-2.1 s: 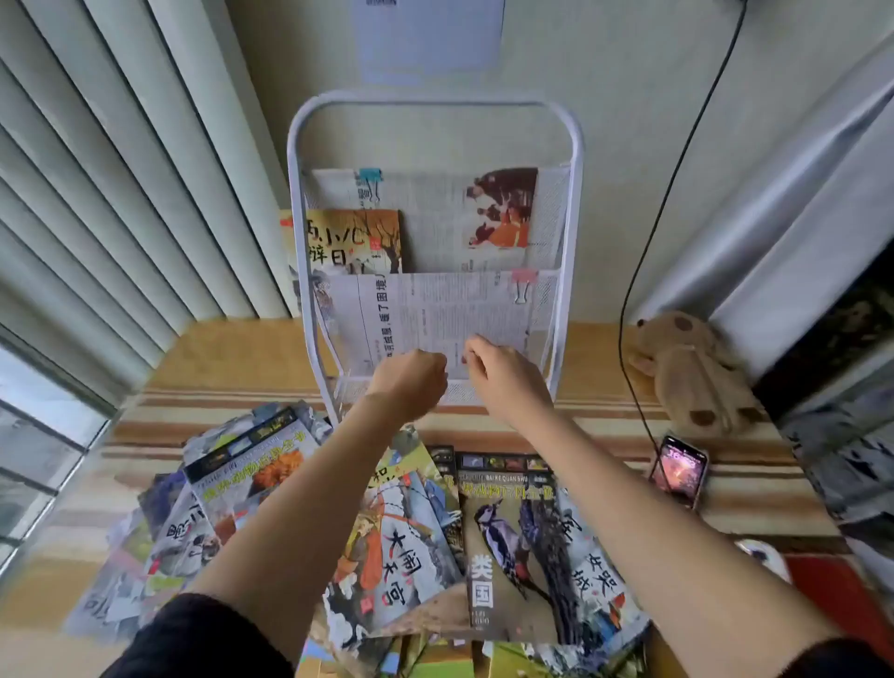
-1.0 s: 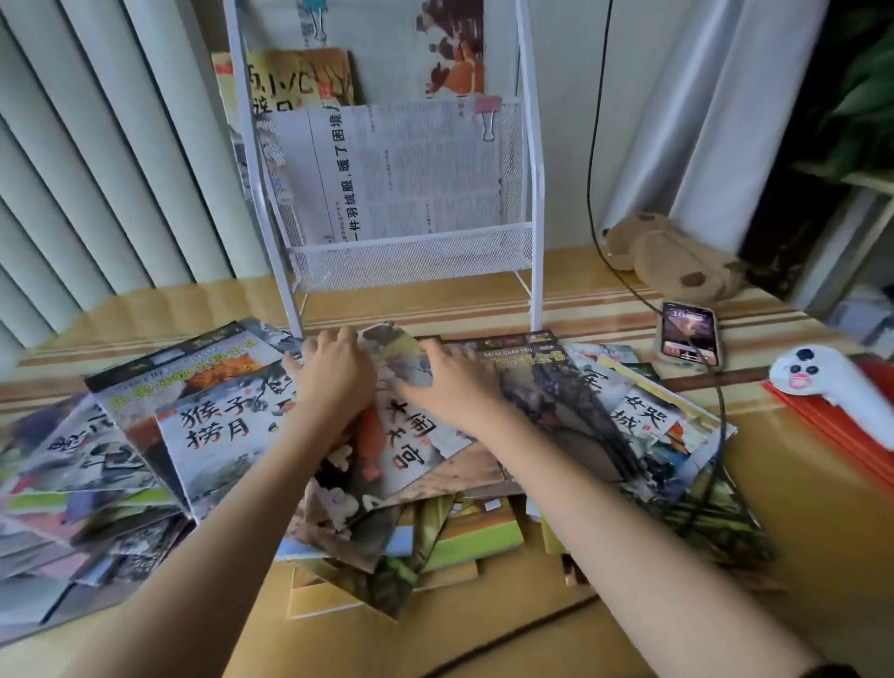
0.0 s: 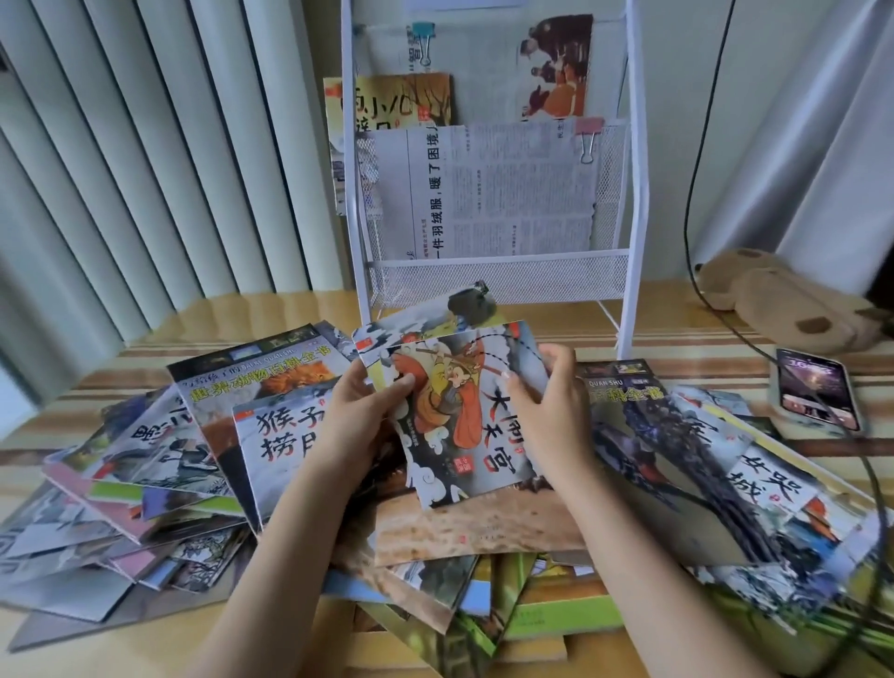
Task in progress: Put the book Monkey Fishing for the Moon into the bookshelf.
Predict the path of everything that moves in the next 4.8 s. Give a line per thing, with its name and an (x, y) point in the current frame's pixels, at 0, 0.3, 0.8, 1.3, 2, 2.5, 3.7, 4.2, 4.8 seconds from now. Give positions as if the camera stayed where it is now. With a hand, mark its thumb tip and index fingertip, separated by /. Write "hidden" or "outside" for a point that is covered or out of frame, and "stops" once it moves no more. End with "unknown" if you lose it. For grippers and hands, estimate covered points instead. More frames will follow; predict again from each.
Havoc in Heaven picture book bunch: (458, 408) (467, 402) (487, 431) (466, 388) (476, 372) (475, 369) (543, 365) hidden hidden
Monkey Fishing for the Moon book: (296, 450) (296, 450) (296, 450) (308, 447) (343, 388) (319, 350) (358, 355) (467, 399) (554, 366)
left hand: (413, 383)/(409, 357) (390, 352)/(396, 356) (447, 373)/(458, 371) (350, 370)/(284, 362) (326, 352)/(321, 355) (282, 328)/(287, 324) (314, 357)/(331, 362) (410, 349)/(374, 316) (456, 371)/(447, 373)
right hand: (506, 373)/(536, 355) (516, 363)/(540, 346) (483, 367)/(469, 319) (508, 375)/(525, 371) (522, 373)/(543, 374) (520, 370)/(544, 367) (596, 358)/(604, 345) (508, 367)/(542, 337) (594, 353)/(630, 341)

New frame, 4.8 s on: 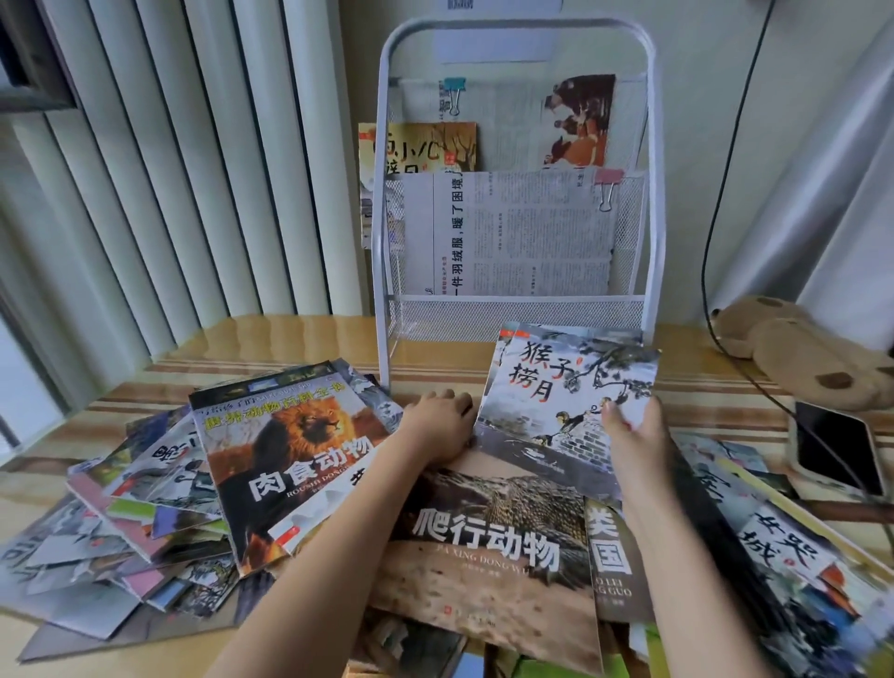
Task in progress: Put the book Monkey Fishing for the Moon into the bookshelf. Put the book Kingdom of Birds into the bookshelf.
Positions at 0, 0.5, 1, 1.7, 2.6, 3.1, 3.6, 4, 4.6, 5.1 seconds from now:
Monkey Fishing for the Moon book: (566, 408) (512, 328) (444, 340) (440, 342) (445, 340) (439, 379) stops
Reptiles book with crocodile cover: (489, 531) (489, 531) (489, 531) (489, 531) (489, 531) (487, 555) (486, 572) (477, 537) (451, 505) (446, 529)
Kingdom of Birds book with woodpecker cover: (691, 538) (691, 538) (691, 538) (691, 538) (691, 538) (640, 523) (648, 516) (682, 471) (649, 487) (574, 478)
left hand: (468, 406)/(459, 407) (460, 339)/(450, 355) (407, 396)/(400, 372) (397, 389)/(386, 334) (394, 377)/(398, 350) (447, 432)/(413, 407) (462, 497)/(415, 413) (431, 458)/(404, 408) (408, 444)/(412, 422) (439, 380)/(460, 422)
right hand: (607, 398)/(644, 387) (558, 322)/(606, 303) (506, 374)/(513, 374) (512, 380)/(514, 346) (545, 386)/(542, 353) (593, 461)/(658, 415) (634, 459)/(653, 439) (746, 423)/(742, 414) (696, 463)/(691, 471) (600, 443)/(598, 440)

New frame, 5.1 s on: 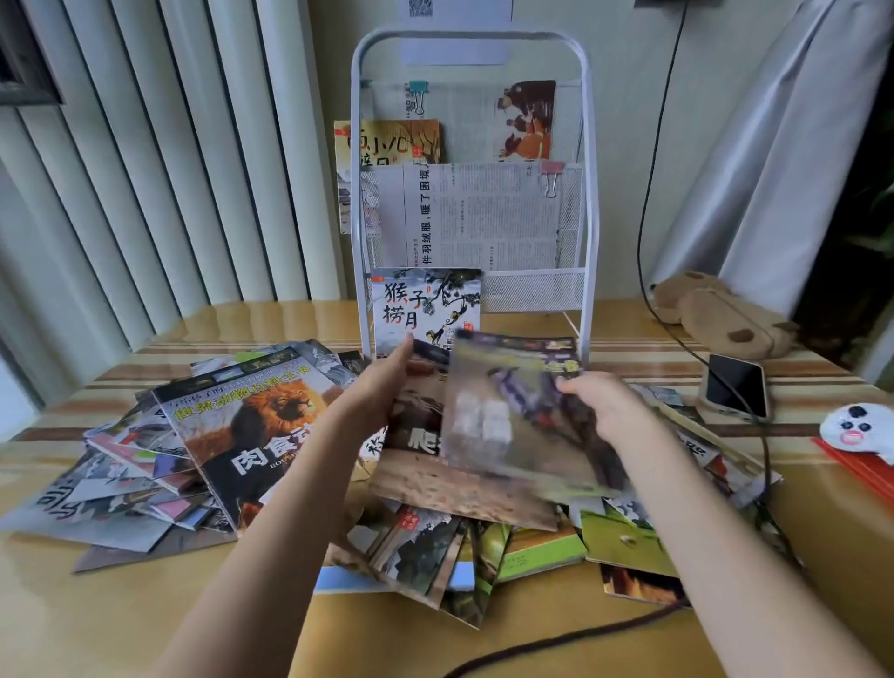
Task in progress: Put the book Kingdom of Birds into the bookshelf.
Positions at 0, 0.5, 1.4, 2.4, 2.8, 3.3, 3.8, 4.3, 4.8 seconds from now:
Reptiles book with crocodile cover: (426, 436) (445, 475) (437, 480) (484, 476) hidden hidden hidden hidden hidden
Kingdom of Birds book with woodpecker cover: (528, 412) (427, 382) (423, 396) (465, 379) (408, 232) hidden hidden hidden hidden
Carnivores book with lion cover: (256, 433) (256, 433) (275, 424) (364, 406) (413, 366) (428, 320) (504, 272) (547, 284) (555, 279)
left hand: (415, 338)/(435, 375) (391, 369)/(375, 347) (227, 420)/(173, 411) (324, 365)/(321, 361) (363, 320)/(322, 296) (413, 348)/(378, 318) (481, 312)/(449, 282) (517, 326)/(497, 316) (508, 328)/(481, 291)
right hand: (550, 387)/(548, 385) (466, 370)/(482, 363) (469, 382)/(475, 374) (477, 366)/(478, 365) (459, 339)/(466, 314) (454, 351)/(480, 334) (549, 385)/(556, 373) (591, 384)/(589, 394) (591, 386)/(588, 389)

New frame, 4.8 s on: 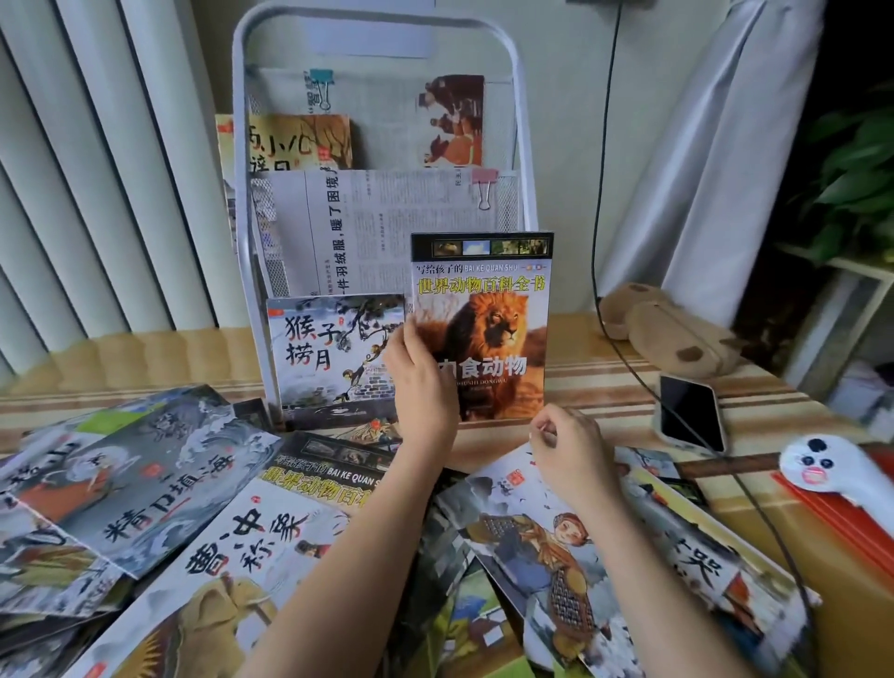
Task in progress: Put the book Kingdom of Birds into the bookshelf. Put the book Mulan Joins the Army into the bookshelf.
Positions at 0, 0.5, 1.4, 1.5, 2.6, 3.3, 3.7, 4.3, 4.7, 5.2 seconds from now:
Mulan Joins the Army book bunch: (545, 538) (561, 567) (625, 606) (627, 615) (546, 498) (495, 510) (509, 487) (519, 460) (366, 651) (265, 663)
Cao Chong picture book with elephant cover: (230, 587) (230, 587) (230, 587) (230, 587) (230, 587) (230, 587) (230, 587) (230, 587) (224, 646) outside
left hand: (441, 365)/(407, 322) (531, 484)/(503, 480) (555, 493)/(550, 478) (563, 498)/(552, 488) (454, 405)/(496, 419) (396, 367)/(455, 377) (493, 445)/(449, 349) (407, 434)/(398, 401) (235, 635)/(234, 496) (175, 604)/(159, 583)
right hand: (539, 428)/(535, 432) (572, 431)/(569, 409) (621, 475)/(631, 467) (625, 466)/(631, 462) (568, 417)/(582, 401) (549, 433)/(563, 404) (575, 415)/(613, 387) (571, 414)/(579, 400) (447, 472)/(444, 453) (341, 498)/(361, 481)

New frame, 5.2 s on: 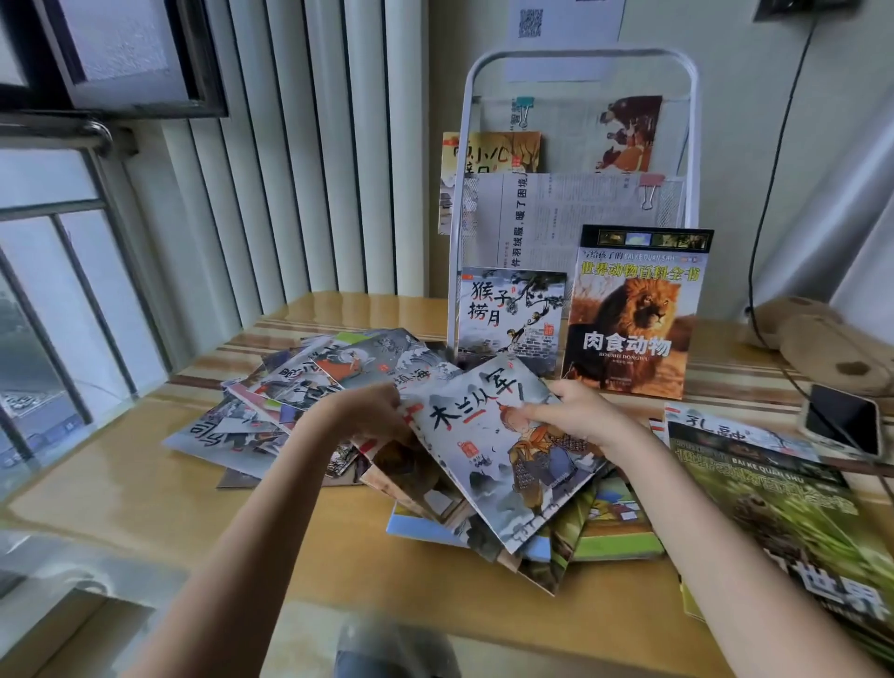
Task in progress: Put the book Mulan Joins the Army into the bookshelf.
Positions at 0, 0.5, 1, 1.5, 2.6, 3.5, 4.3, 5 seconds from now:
Mulan Joins the Army book bunch: (506, 445) (499, 410) (442, 382) (425, 386) (480, 327) (456, 322) (478, 300) (515, 320)
Cao Chong picture book with elephant cover: (416, 468) (426, 422) (376, 394) hidden (421, 373) hidden hidden hidden
gray Jingwei picture book: (384, 366) (378, 370) (356, 354) (370, 331) (370, 311) hidden hidden hidden
left hand: (411, 441)/(400, 428) (357, 335)/(360, 354) (338, 367)/(301, 363) (355, 349)/(347, 344) (370, 333)/(368, 332) (426, 350)/(404, 304) (439, 362)/(421, 332) (476, 343)/(461, 345)
right hand: (513, 406)/(522, 404) (516, 385)/(533, 371) (455, 351)/(479, 341) (442, 352)/(457, 351) (511, 320)/(525, 326) (499, 290)/(509, 268) (496, 303)/(508, 294) (532, 339)/(569, 324)

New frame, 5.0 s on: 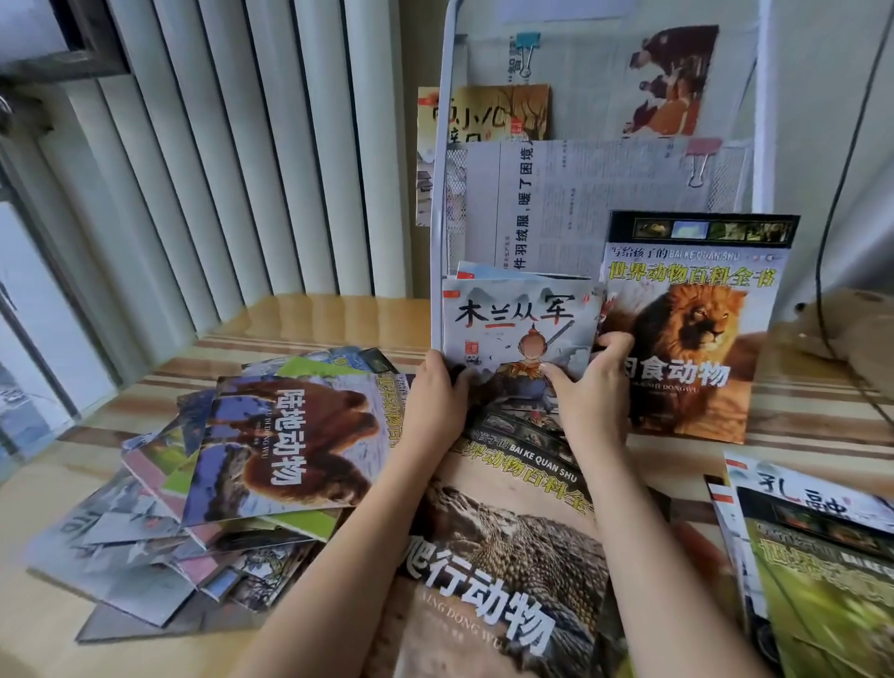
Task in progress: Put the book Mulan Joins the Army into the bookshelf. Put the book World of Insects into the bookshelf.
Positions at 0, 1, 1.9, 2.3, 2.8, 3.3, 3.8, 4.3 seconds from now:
Reptiles book with crocodile cover: (503, 566) (503, 566) (503, 566) (503, 566) (503, 566) (503, 566) (470, 600) (488, 594)
Land Animals book with camel cover: (296, 445) (296, 445) (296, 445) (296, 445) (296, 445) (296, 445) (311, 464) (346, 433)
left hand: (469, 371)/(449, 375) (457, 382)/(440, 369) (499, 386)/(437, 338) (494, 392)/(434, 326) (502, 311)/(469, 250) (333, 362)/(336, 330) (321, 390)/(259, 388) (315, 370)/(287, 398)
right hand: (543, 366)/(592, 347) (503, 393)/(515, 419) (543, 381)/(566, 335) (539, 385)/(542, 344) (538, 389)/(541, 356) (540, 384)/(518, 387) (439, 523)/(480, 428) (511, 452)/(589, 363)

